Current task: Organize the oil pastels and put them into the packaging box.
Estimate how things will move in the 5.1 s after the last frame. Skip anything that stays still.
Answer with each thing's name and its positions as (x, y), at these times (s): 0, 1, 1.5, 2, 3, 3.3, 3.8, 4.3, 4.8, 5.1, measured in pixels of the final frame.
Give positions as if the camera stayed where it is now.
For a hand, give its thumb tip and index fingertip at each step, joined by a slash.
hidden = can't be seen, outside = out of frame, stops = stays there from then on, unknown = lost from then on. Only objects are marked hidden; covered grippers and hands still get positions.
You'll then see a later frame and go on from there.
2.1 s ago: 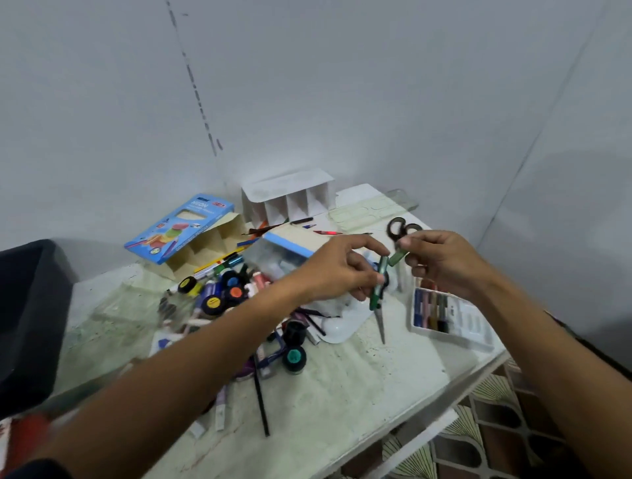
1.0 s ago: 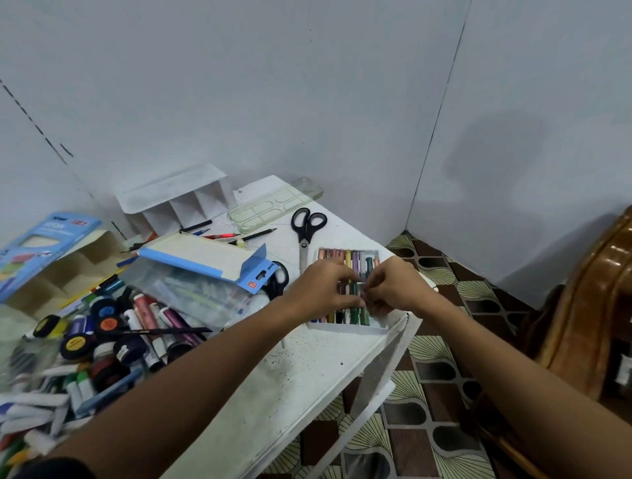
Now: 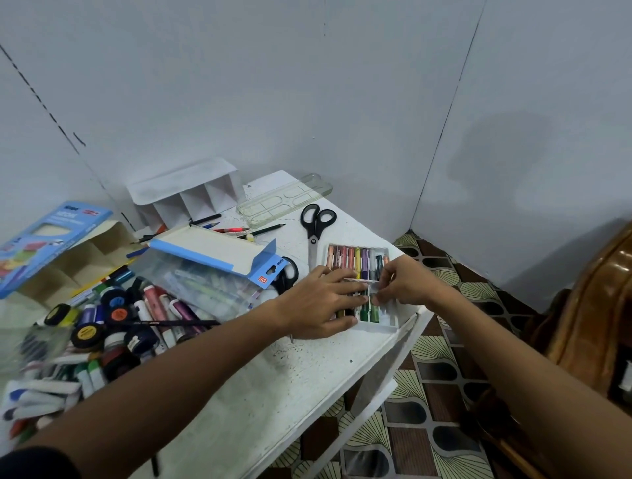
light blue oil pastel: (119, 380) (119, 380) (119, 380) (119, 380) (96, 333) (108, 306) (296, 301) (379, 286) (379, 284) (381, 280)
dark violet oil pastel: hidden hidden (167, 381) (167, 381) (147, 351) (165, 290) (341, 255) (392, 298) (388, 307) (386, 307)
left hand: (358, 316)/(363, 297) (140, 331)/(146, 306) (89, 371)/(95, 323) (98, 375)/(96, 363) (95, 336)/(93, 345) (112, 298)/(120, 272) (300, 297)/(311, 277) (389, 284)/(383, 265) (388, 291)/(380, 269) (384, 296)/(382, 282)
right hand: (372, 302)/(380, 294) (187, 311)/(169, 314) (150, 326)/(140, 317) (135, 352)/(127, 340) (133, 344)/(135, 346) (176, 293)/(169, 291) (349, 252)/(361, 248) (393, 285)/(407, 277) (387, 298)/(397, 283) (389, 290)/(389, 287)

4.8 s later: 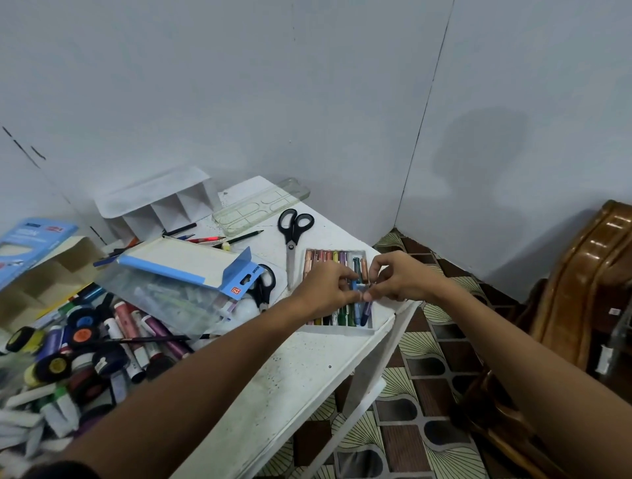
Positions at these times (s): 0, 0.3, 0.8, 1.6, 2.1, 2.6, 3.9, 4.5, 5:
light blue oil pastel: (357, 286) (360, 282) (362, 306) (358, 319) stops
left hand: (366, 293)/(358, 272) (361, 298)/(359, 285) (360, 313)/(357, 299) (350, 325)/(356, 308) (343, 328)/(357, 305) (345, 327)/(354, 305) (128, 334)/(127, 308) outside outside
right hand: (364, 301)/(373, 285) (366, 292)/(366, 289) (367, 294)/(371, 285) (367, 302)/(373, 290) (367, 299)/(372, 292) (364, 303)/(376, 289) (175, 276)/(177, 263) (44, 324)/(41, 309) outside

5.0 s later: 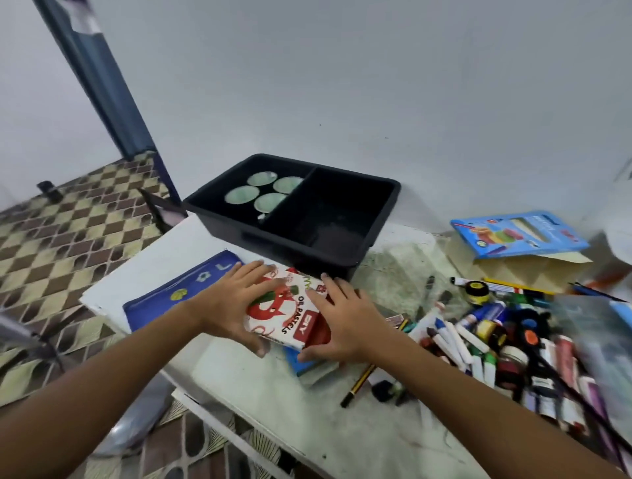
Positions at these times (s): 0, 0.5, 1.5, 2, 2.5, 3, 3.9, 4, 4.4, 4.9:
red and white oil pastels box: (281, 308) (280, 311) outside outside outside outside outside outside outside outside
left hand: (270, 348)/(285, 276) (278, 345)/(308, 277) outside outside outside outside outside outside outside outside
right hand: (298, 353)/(308, 283) (293, 350)/(307, 277) outside outside outside outside outside outside outside outside

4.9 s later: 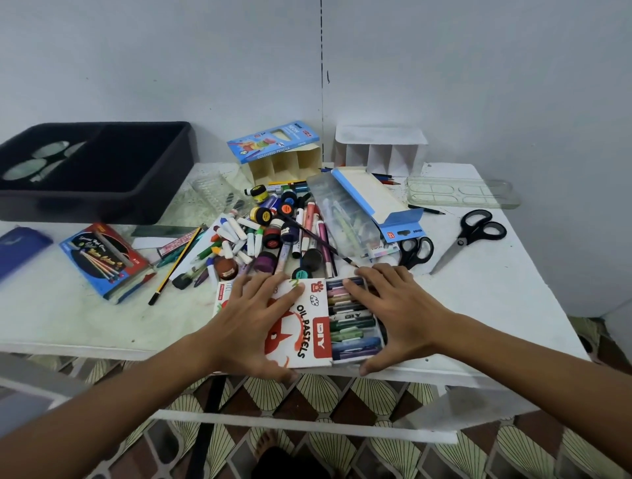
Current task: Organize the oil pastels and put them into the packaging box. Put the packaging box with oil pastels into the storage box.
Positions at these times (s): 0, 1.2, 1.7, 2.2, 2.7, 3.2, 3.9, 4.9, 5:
white tray of oil pastels: (365, 318) (354, 332) (336, 339) (321, 338) (313, 341) hidden hidden hidden hidden
red and white oil pastels box: (275, 322) (269, 334) (271, 337) (265, 335) (267, 335) (268, 337) (236, 251) (132, 184) (111, 171)
left hand: (301, 374)/(301, 283) (296, 383)/(299, 295) (297, 384)/(300, 293) (291, 381)/(294, 290) (289, 385)/(293, 292) (293, 383)/(295, 292) (283, 265)/(236, 197) (121, 202)/(94, 145) (98, 185)/(76, 134)
right hand: (352, 365)/(353, 284) (329, 375)/(340, 303) (357, 387)/(342, 289) (354, 383)/(343, 283) (329, 376)/(322, 279) (314, 372)/(307, 301) (280, 240)/(279, 221) (153, 208)/(164, 141) (128, 189)/(143, 131)

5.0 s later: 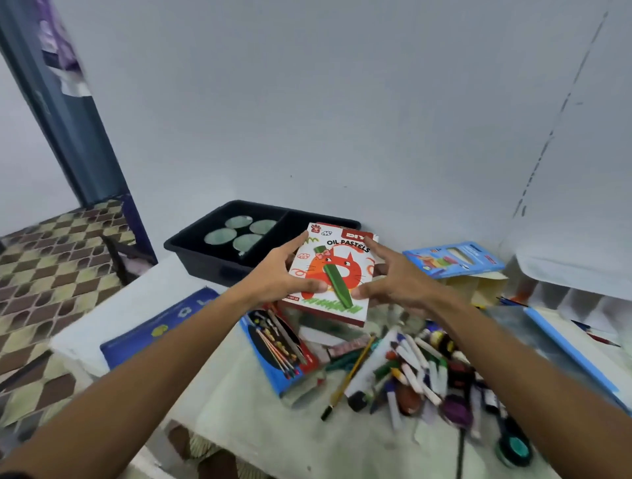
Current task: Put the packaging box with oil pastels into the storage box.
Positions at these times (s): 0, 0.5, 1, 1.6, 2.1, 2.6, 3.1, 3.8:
red and white oil pastels box: (330, 273) (299, 246) (303, 265) (305, 266) stops
left hand: (324, 287)/(306, 233) (292, 253)/(291, 240) (296, 282)/(297, 251) (295, 289)/(316, 257) (304, 290)/(322, 260) (307, 286)/(320, 262) (262, 353)/(277, 329) (309, 352)/(318, 333)
right hand: (350, 298)/(361, 241) (306, 257)/(309, 247) (305, 280)/(312, 270) (318, 258)/(331, 232) (338, 239)/(352, 232) (339, 241)/(347, 239) (273, 367)/(286, 346) (340, 338)/(337, 332)

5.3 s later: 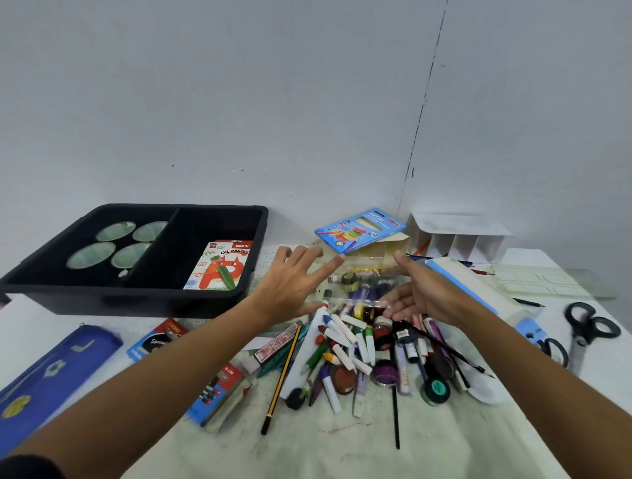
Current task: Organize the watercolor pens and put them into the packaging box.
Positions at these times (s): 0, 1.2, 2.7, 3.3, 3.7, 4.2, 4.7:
clear plastic pen tray: (357, 283) (322, 452) (322, 430) stops
white pen with blue cap: (330, 390) (330, 390) (323, 378) (294, 356) (291, 361) (256, 415) (251, 438)
white pen with red cap: (359, 364) (359, 364) (343, 354) (348, 347) (335, 374) (322, 383) (286, 427)
left hand: (325, 308)/(337, 252) outside/(293, 442) (322, 374)/(324, 354) (292, 369)/(284, 355) (297, 377)/(284, 364) (269, 399)/(273, 370) (242, 420)/(255, 413)
right hand: (393, 254)/(383, 272) outside/(338, 427) (334, 353)/(356, 362) (351, 334)/(351, 333) (307, 349)/(307, 356) (308, 366)/(287, 360) (281, 411)/(274, 402)

